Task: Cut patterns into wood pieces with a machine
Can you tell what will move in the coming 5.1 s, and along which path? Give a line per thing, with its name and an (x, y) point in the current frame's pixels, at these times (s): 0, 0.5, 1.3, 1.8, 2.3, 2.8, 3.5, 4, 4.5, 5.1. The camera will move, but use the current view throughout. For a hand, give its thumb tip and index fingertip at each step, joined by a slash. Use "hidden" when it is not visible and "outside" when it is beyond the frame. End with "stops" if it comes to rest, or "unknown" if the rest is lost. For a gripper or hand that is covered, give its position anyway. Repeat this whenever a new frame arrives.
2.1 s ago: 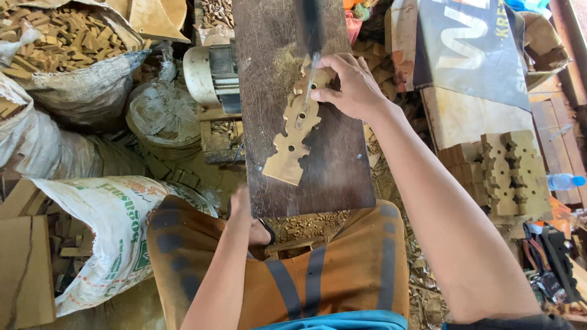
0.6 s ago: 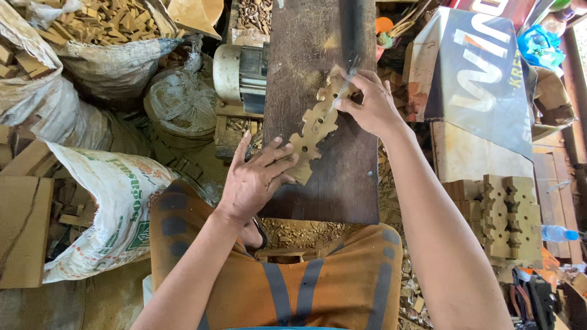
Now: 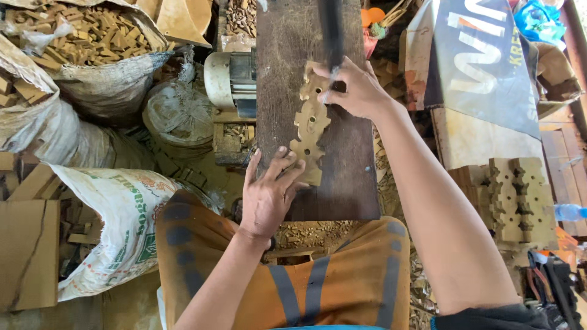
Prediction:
left hand: (304, 181)/(303, 163) (308, 180)/(311, 165) (315, 179)/(313, 163) (321, 178)/(316, 163) (328, 175)/(320, 161) (338, 176)/(328, 160) (342, 164)/(337, 157) (263, 122)/(287, 95) (251, 121)/(278, 95) (237, 132)/(263, 120)
right hand: (318, 96)/(312, 70) (320, 95)/(310, 76) (316, 95)/(309, 72) (313, 94)/(306, 71) (310, 89)/(302, 74) (302, 88)/(296, 75) (336, 150)/(334, 146) (319, 164)/(333, 143) (334, 163)/(337, 133) (347, 148)/(339, 124)

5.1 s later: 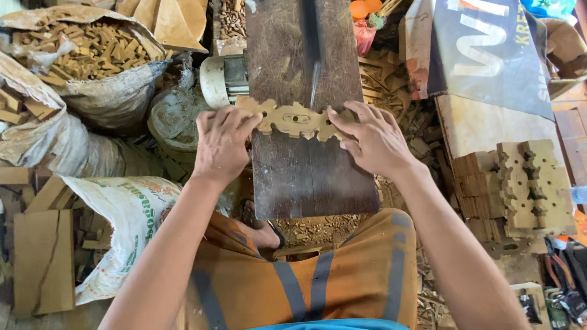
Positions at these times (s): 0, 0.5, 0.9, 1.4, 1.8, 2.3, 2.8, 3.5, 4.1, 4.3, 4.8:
carved wooden piece with holes: (296, 119) (296, 124) (299, 127) (300, 129) (304, 130) (304, 130) (307, 129) (307, 127) stops
left hand: (232, 135)/(257, 121) (251, 151)/(256, 138) (259, 179)/(260, 162) (275, 188)/(276, 172) (301, 193)/(295, 178) (312, 193)/(304, 179) (327, 190)/(318, 177) (327, 187)/(321, 173) (321, 182)/(315, 176) stops
right hand: (341, 143)/(332, 119) (344, 127)/(327, 105) (326, 109)/(324, 100) (321, 101)/(313, 94) (317, 96)/(305, 86) (314, 93)/(304, 85) (307, 90)/(296, 89) (303, 89)/(296, 84) stops

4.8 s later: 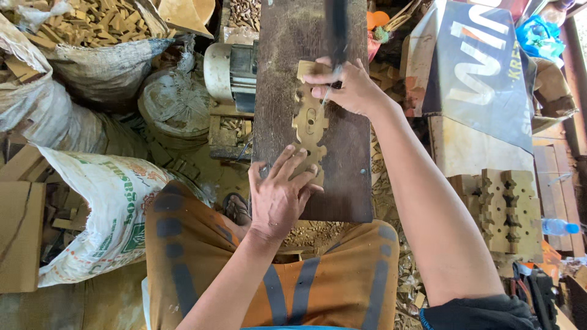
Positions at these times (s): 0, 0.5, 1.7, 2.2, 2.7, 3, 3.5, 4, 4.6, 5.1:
left hand: (318, 183)/(315, 174) (319, 179)/(314, 172) (323, 175)/(317, 167) (336, 176)/(324, 161) (344, 173)/(331, 156) (337, 163)/(332, 163) (282, 99)/(288, 82) (250, 106)/(272, 93) (241, 121)/(261, 113) (251, 149)/(261, 132)
right hand: (313, 92)/(305, 80) (313, 89)/(305, 78) (311, 88)/(302, 73) (307, 86)/(298, 72) (331, 81)/(320, 79) (332, 151)/(332, 148) (322, 169)/(332, 144) (339, 164)/(337, 139) (350, 153)/(342, 130) (355, 136)/(341, 117)

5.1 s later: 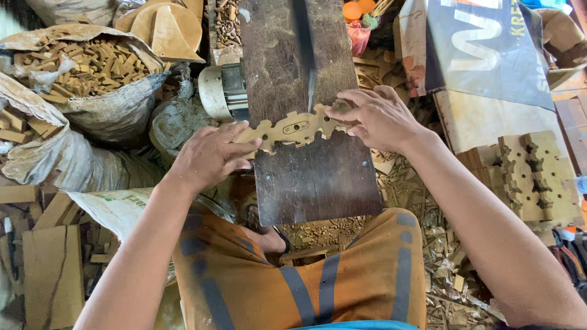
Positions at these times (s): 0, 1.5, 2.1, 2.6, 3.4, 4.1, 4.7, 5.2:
left hand: (251, 163)/(258, 145) (267, 190)/(268, 173) (299, 194)/(299, 181) (311, 195)/(308, 177) stops
right hand: (348, 132)/(332, 116) (322, 100)/(317, 89) (317, 90)/(312, 98) (306, 91)/(297, 86) (303, 86)/(295, 84) (298, 86)/(298, 85) stops

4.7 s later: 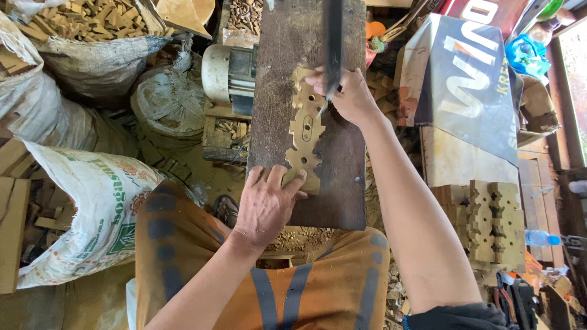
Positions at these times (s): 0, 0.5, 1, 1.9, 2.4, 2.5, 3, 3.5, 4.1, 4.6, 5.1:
left hand: (300, 194)/(302, 179) (297, 197)/(300, 181) (298, 185)/(299, 174) (301, 187)/(300, 174) (296, 185)/(296, 176) (297, 184)/(297, 174) (294, 184)/(297, 171) (274, 170)/(277, 155) (247, 192)/(242, 194) (210, 142)/(212, 155) (417, 48)/(423, 40)
right hand: (309, 84)/(308, 82) (312, 88)/(312, 86) (313, 84)/(309, 84) (314, 85)/(309, 82) (317, 87)/(312, 82) (316, 85)/(312, 81) (315, 84)/(309, 78) (305, 98)/(314, 81) (307, 89)/(312, 80) (313, 95)/(311, 83) (321, 96)/(337, 59)

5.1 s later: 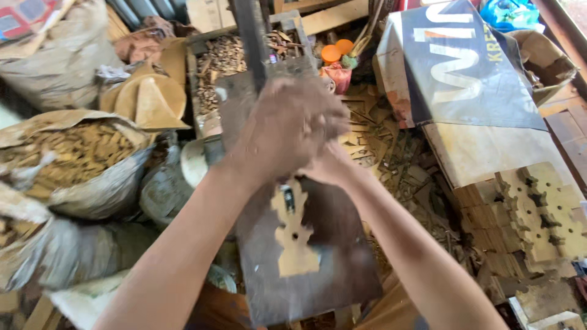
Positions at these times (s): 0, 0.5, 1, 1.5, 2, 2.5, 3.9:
carved wooden piece with holes: (290, 204) (299, 219) (298, 200) (296, 215) (292, 201) (296, 221) (284, 198)
left hand: (347, 127)/(350, 118) (353, 130)/(338, 132) (350, 119)/(328, 134) (352, 145)/(332, 143) (351, 149)/(330, 140) (345, 154)/(331, 141) (232, 277)/(232, 271)
right hand: (291, 166)/(294, 126) (306, 169)/(290, 162) (289, 214)/(295, 216) (292, 218)/(279, 199) (293, 197)/(297, 191) (286, 202)/(285, 201) (296, 253)/(311, 218)

